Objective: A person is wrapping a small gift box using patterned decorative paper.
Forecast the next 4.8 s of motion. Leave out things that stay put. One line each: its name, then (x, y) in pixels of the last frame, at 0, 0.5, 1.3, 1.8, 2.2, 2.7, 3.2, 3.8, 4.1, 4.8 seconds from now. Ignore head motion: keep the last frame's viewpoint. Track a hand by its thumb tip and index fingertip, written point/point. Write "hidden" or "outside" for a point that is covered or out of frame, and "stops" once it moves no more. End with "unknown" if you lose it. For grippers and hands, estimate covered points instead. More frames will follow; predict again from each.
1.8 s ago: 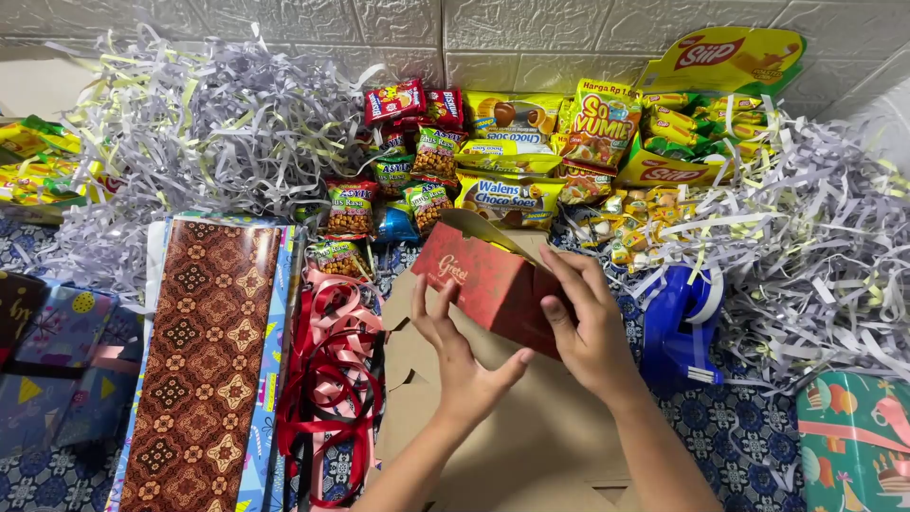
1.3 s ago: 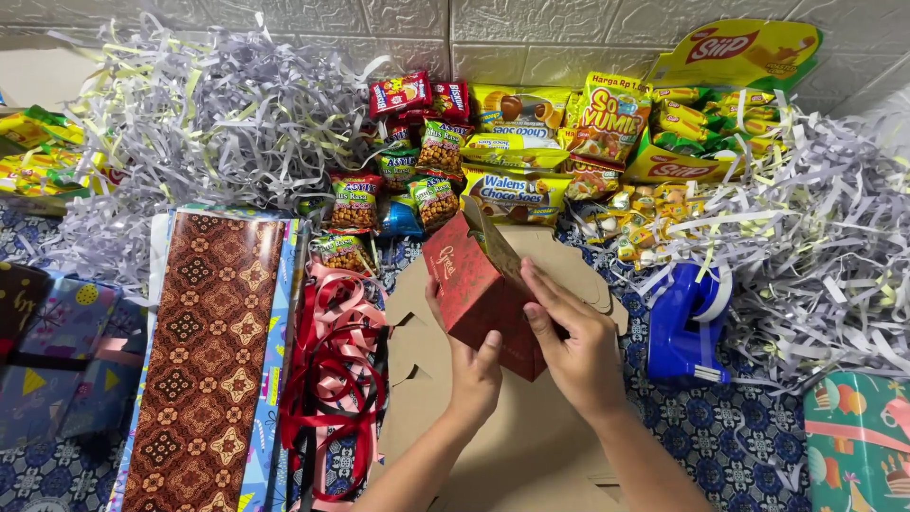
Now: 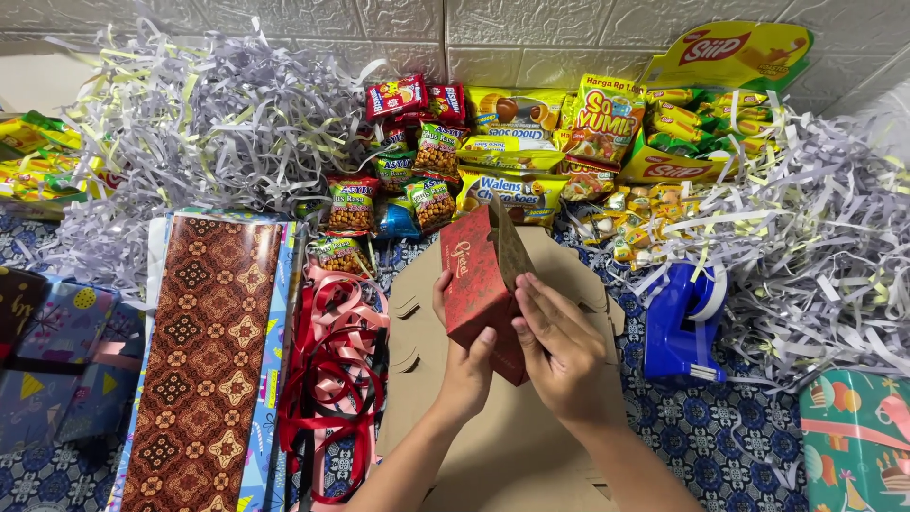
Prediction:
left hand: (489, 326)/(447, 273) (477, 320)/(452, 290) (499, 328)/(465, 302) (491, 332)/(499, 312) (481, 333)/(492, 311) (467, 326)/(481, 308) (580, 387)/(567, 337) (496, 322)/(512, 304) (489, 322)/(507, 307) (448, 283)/(416, 255)
right hand: (515, 322)/(516, 292) (520, 341)/(519, 316) (521, 343)/(516, 314) (517, 342)/(513, 337) (510, 357)/(518, 304) (512, 350)/(509, 297) (586, 307)/(533, 292) (557, 316)/(527, 311) (555, 318)/(528, 311) (551, 278)/(564, 260)

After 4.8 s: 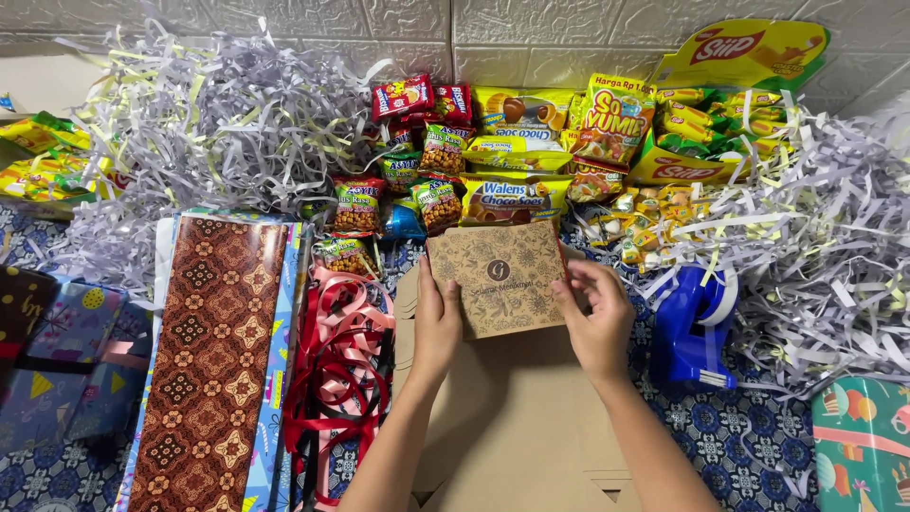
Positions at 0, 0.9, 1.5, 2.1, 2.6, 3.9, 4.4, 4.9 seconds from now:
small red gift box with brown floral lid: (499, 279) (500, 278) (497, 281) (496, 305) (486, 280) (475, 273) (494, 273) (530, 271)
left hand: (453, 285)/(421, 257) (447, 280)/(428, 237) (442, 280)/(424, 237) (439, 282)/(434, 241) (403, 294)/(416, 290) (444, 293)/(522, 292) (471, 285)/(504, 286) (545, 367)/(526, 348)
right hand: (558, 282)/(571, 263) (571, 278)/(569, 274) (567, 285)/(567, 275) (556, 330)/(529, 342) (552, 301)/(536, 290) (540, 307)/(521, 287) (552, 299)/(532, 276) (601, 315)/(577, 311)

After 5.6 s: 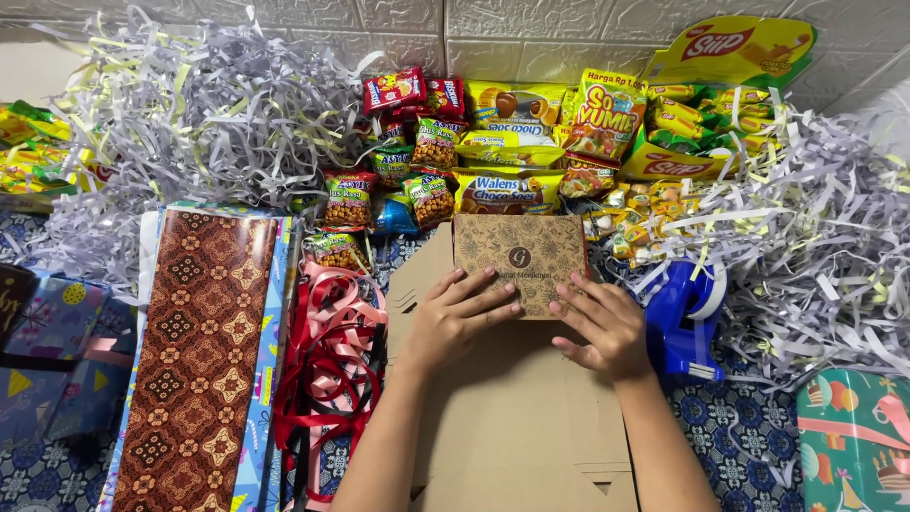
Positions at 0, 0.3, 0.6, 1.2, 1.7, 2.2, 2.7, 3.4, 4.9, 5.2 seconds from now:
left hand: (498, 317)/(521, 307) (515, 316)/(519, 306) (513, 314)/(520, 306) (519, 317)/(527, 312) (517, 319)/(522, 313) (523, 316)/(528, 312) (513, 312)/(526, 298) (508, 313)/(521, 296) (466, 254)/(432, 228) (470, 247)/(446, 220)
right hand: (548, 337)/(548, 308) (548, 315)/(555, 303) (548, 311)/(551, 295) (549, 319)/(542, 316) (555, 317)/(546, 316) (544, 313)/(544, 307) (543, 306)/(541, 294) (551, 308)/(541, 297) (595, 249)/(611, 221) (574, 245)/(593, 212)

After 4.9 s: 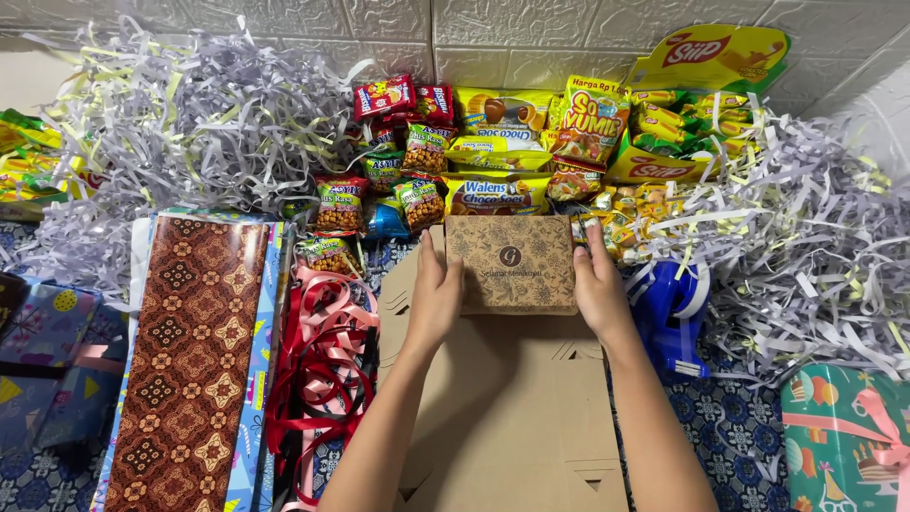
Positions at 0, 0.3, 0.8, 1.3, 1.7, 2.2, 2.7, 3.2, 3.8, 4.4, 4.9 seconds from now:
left hand: (455, 256)/(422, 231) (459, 249)/(435, 223) (450, 239)/(433, 217) (456, 247)/(425, 208) (506, 323)/(518, 302) (498, 324)/(518, 305) (503, 328)/(515, 300) (501, 320)/(506, 293) (493, 315)/(498, 289) (490, 320)/(498, 290) (505, 271)/(458, 235)
right hand: (581, 249)/(596, 222) (560, 246)/(579, 214) (557, 248)/(565, 211) (553, 254)/(568, 212) (527, 322)/(509, 318) (518, 323)/(515, 314) (520, 313)/(516, 304) (529, 314)/(518, 302) (563, 306)/(525, 297) (549, 314)/(533, 302) (539, 259)/(555, 225)

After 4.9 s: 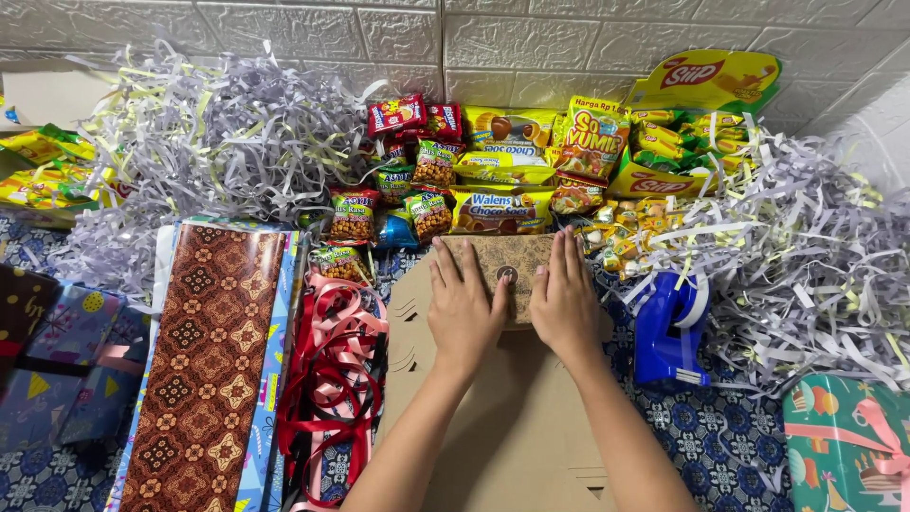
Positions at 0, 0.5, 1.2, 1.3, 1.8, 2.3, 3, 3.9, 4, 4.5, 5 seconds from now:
left hand: (509, 278)/(465, 244) (507, 258)/(435, 228) (452, 240)/(438, 229) (452, 243)/(440, 231) (429, 249)/(421, 236) (444, 276)/(430, 255) (380, 288)/(372, 266) (297, 305)/(259, 294) (293, 300)/(263, 295) (272, 321)/(244, 308) (274, 317)/(264, 301)
right hand: (542, 267)/(557, 236) (532, 244)/(563, 223) (553, 241)/(562, 221) (550, 241)/(559, 219) (572, 250)/(577, 225) (576, 272)/(578, 240) (588, 277)/(573, 251) (583, 278)/(570, 257) (581, 278)/(570, 256) (580, 285)/(573, 262) (575, 288)/(569, 264)

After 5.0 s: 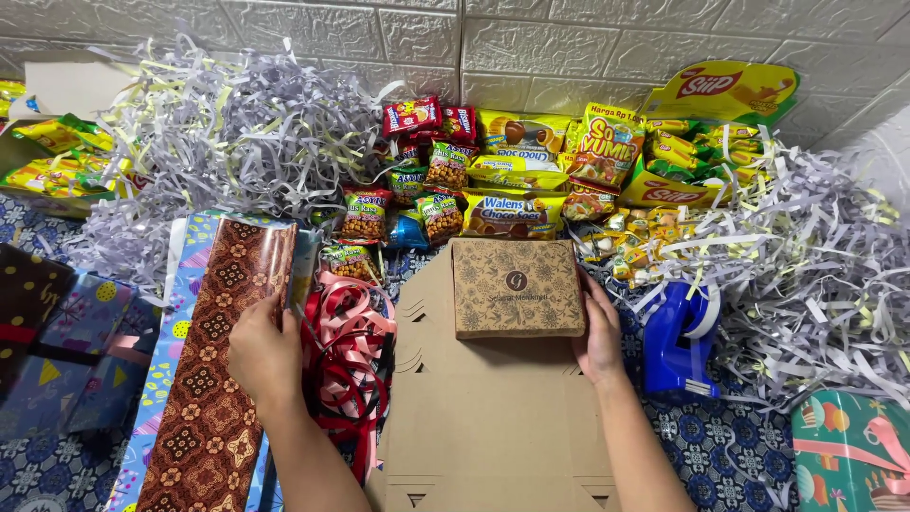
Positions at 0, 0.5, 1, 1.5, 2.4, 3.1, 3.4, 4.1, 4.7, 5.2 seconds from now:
small red gift box with brown floral lid: (518, 287) (518, 287) (512, 287) (548, 275) (643, 285) (649, 283) (658, 284) (505, 357) (494, 338) (516, 341)
brown batik-patterned wrapping paper: (225, 366) (232, 375) (274, 358) (399, 373) (484, 342) (466, 328) (480, 334) (518, 307) (496, 305) (485, 313)
left hand: (287, 315)/(277, 299) (261, 310)/(253, 297) (270, 342)/(271, 313) (378, 366)/(383, 330) (480, 271)/(500, 249) (498, 350)/(530, 306) (536, 334)/(546, 317) (501, 295)/(504, 295) (436, 266)/(444, 257) (402, 270)/(387, 252)
right hand: (587, 293)/(582, 269) (588, 304)/(599, 255) (525, 335)/(549, 283) (563, 321)/(588, 276) (648, 342)/(702, 307) (655, 341)/(711, 308) (663, 345)/(723, 311) (596, 431)/(589, 332) (549, 403)/(558, 333) (529, 407)/(564, 348)

